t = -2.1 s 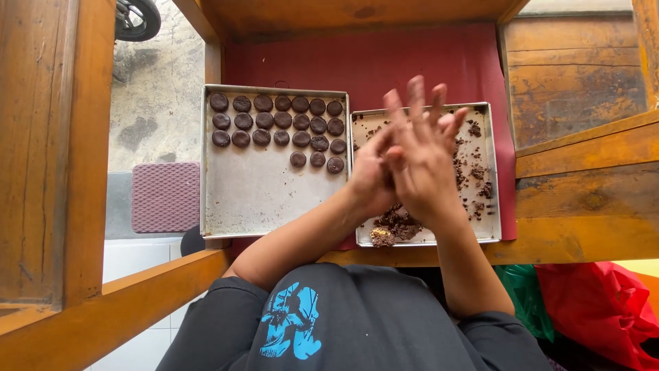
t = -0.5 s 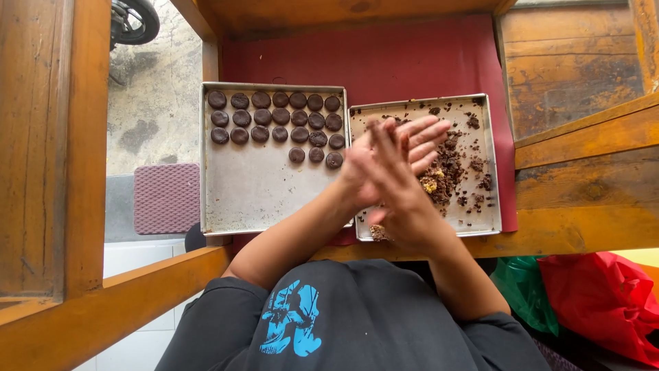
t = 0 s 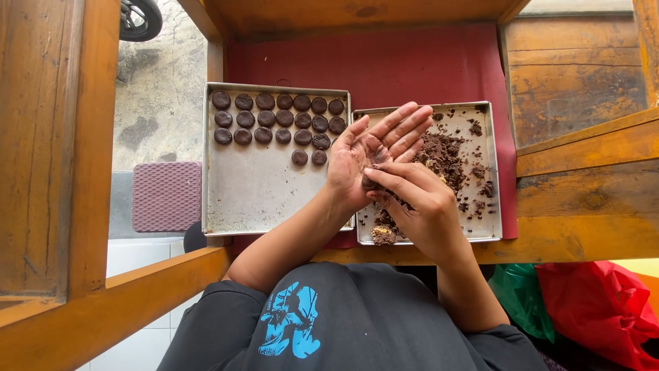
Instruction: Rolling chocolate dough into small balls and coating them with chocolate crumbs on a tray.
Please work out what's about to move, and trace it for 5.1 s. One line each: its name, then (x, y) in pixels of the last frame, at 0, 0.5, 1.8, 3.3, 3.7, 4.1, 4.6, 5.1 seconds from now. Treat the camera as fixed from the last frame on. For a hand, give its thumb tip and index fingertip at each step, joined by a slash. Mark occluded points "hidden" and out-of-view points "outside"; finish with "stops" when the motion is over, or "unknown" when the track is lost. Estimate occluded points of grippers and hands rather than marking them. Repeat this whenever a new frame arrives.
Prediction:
chocolate dough ball: (370, 182) (379, 171) (371, 169) (371, 186) hidden hidden hidden hidden
left hand: (363, 116)/(415, 104) (390, 126)/(417, 106) (377, 125)/(404, 111) (373, 129)/(408, 107) (391, 139)/(409, 105) (390, 135)/(411, 130) (403, 153)/(425, 149) (395, 142)/(434, 142)
right hand: (369, 191)/(366, 173) (382, 167)/(375, 165) (423, 158)/(426, 153) (372, 185)/(377, 166) (339, 187)/(336, 128) (358, 186)/(364, 113) (326, 232)/(317, 160) (354, 207)/(347, 126)

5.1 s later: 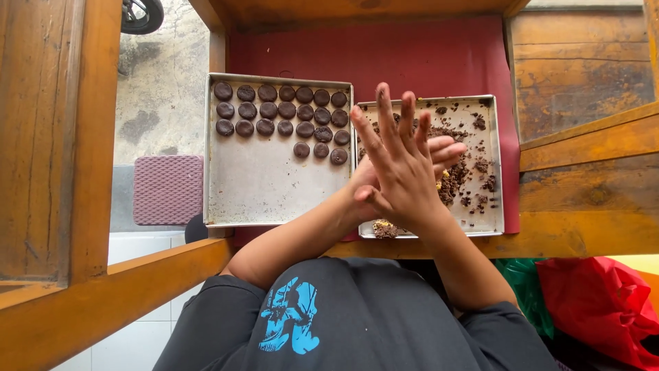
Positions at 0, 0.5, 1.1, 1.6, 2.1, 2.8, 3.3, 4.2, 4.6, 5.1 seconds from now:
chocolate dough ball: hidden hidden (391, 179) (394, 186) (390, 182) (384, 178) (380, 179) (394, 172) (378, 166) (383, 168)
left hand: (397, 134)/(437, 135) (383, 120)/(433, 107) (397, 134)/(443, 126) (403, 138)/(451, 133) (398, 139)/(445, 132) (390, 133)/(441, 131) (389, 133)/(443, 136) (379, 128)/(429, 122) (385, 123)/(432, 116) (381, 122)/(433, 114)
right hand: (356, 197)/(349, 116) (383, 176)/(370, 168) (400, 184)/(389, 161) (396, 189)/(393, 168) (392, 190)/(385, 175) (395, 189)/(377, 181) (391, 186)/(383, 168) (395, 180)/(398, 158) (379, 177)/(371, 171) (379, 183)/(371, 174)

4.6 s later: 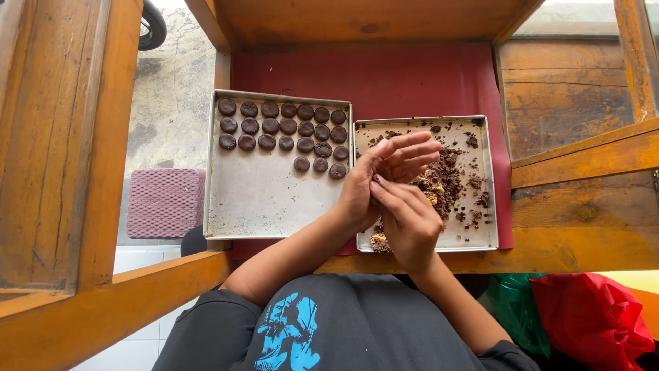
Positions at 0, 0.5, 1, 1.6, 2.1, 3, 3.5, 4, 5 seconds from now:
chocolate dough ball: (376, 181) (381, 184) (387, 181) (383, 205) (372, 204) (405, 185) (409, 183) hidden hidden
left hand: (383, 140)/(427, 134) (379, 139)/(429, 132) (381, 144)/(428, 134) (394, 156)/(430, 136) (370, 148)/(416, 133) (349, 146)/(376, 121) (362, 146)/(391, 127) (362, 139)/(407, 128) (387, 150)/(431, 162)
right hand: (377, 192)/(370, 186) (377, 197)/(370, 188) (386, 193)/(388, 178) (383, 210)/(377, 205) (381, 207)/(370, 195) (410, 187)/(402, 178) (410, 190)/(414, 174) (332, 212)/(335, 149) (321, 248)/(309, 177)

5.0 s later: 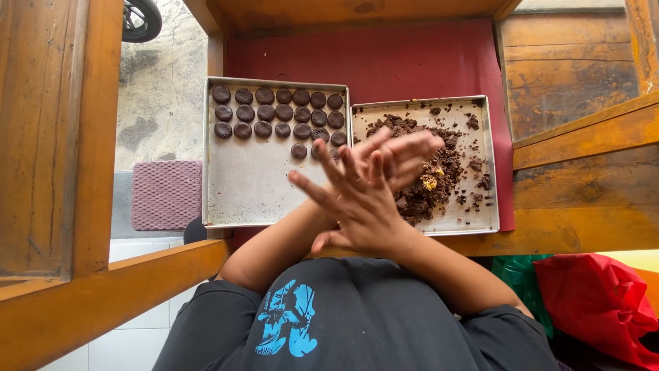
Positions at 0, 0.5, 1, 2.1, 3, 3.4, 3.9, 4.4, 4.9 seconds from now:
chocolate dough ball: hidden hidden hidden hidden hidden (347, 171) (366, 149) (350, 157) (355, 165)
left hand: (385, 133)/(430, 144) (383, 150)/(412, 136) (365, 135)/(412, 123) (349, 117)/(392, 99) (363, 120)/(408, 118) (350, 114)/(397, 113) (351, 115)/(398, 112) (344, 107)/(396, 96) (352, 113)/(406, 102)
right hand: (319, 234)/(305, 162) (331, 171)/(341, 114) (314, 248)/(295, 158) (306, 236)/(287, 148) (339, 222)/(329, 188) (348, 224)/(337, 184) (366, 194)/(365, 147) (363, 215)/(353, 154) (389, 225)/(360, 156)

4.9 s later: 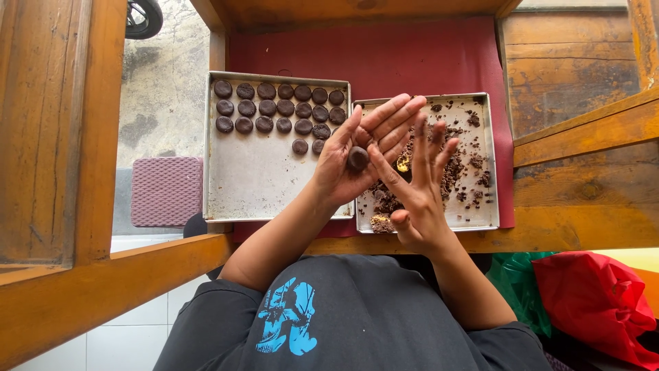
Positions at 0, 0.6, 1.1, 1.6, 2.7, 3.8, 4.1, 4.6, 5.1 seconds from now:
chocolate dough ball: (357, 159) (353, 162) (367, 169) (366, 169) (357, 172) (362, 182) (361, 183) (358, 176) (358, 177)
left hand: (356, 106)/(409, 97) (350, 107)/(409, 97) (376, 126)/(418, 111) (349, 113)/(416, 108) (355, 118)/(409, 98) (369, 134)/(415, 107) (368, 131)/(415, 109) (358, 122)/(409, 100) (355, 121)/(404, 97)
right hand: (392, 218)/(363, 150) (374, 218)/(360, 150) (365, 170)/(380, 131) (359, 177)/(371, 147) (383, 223)/(362, 159) (375, 179)/(369, 168) (380, 182)/(374, 165) (375, 213)/(370, 162) (369, 226)/(353, 168)

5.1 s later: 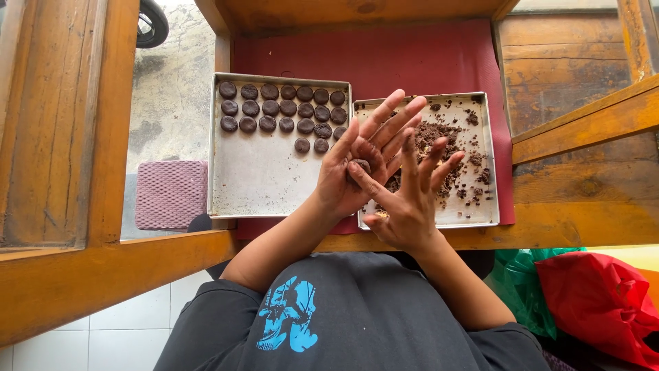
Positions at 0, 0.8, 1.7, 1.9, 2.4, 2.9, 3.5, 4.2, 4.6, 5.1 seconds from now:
chocolate dough ball: (357, 171) (356, 175) (356, 170) (355, 174) (353, 167) (349, 179) (282, 138) stops
left hand: (353, 116)/(400, 94) (337, 114)/(404, 98) (335, 116)/(389, 92) (341, 118)/(398, 99) (339, 118)/(391, 97) (322, 129)/(355, 103) (235, 176)/(232, 155) (258, 168)/(259, 149) (266, 163)/(267, 146) (292, 164)/(298, 149)
right hand: (368, 218)/(352, 163) (374, 169)/(371, 170) (357, 182)/(351, 176) (362, 177)/(355, 153) (346, 207)/(345, 169) (344, 182)/(341, 168) (282, 140)/(278, 135) (289, 140)/(281, 134) (386, 192)/(375, 182) (398, 223)/(382, 211)

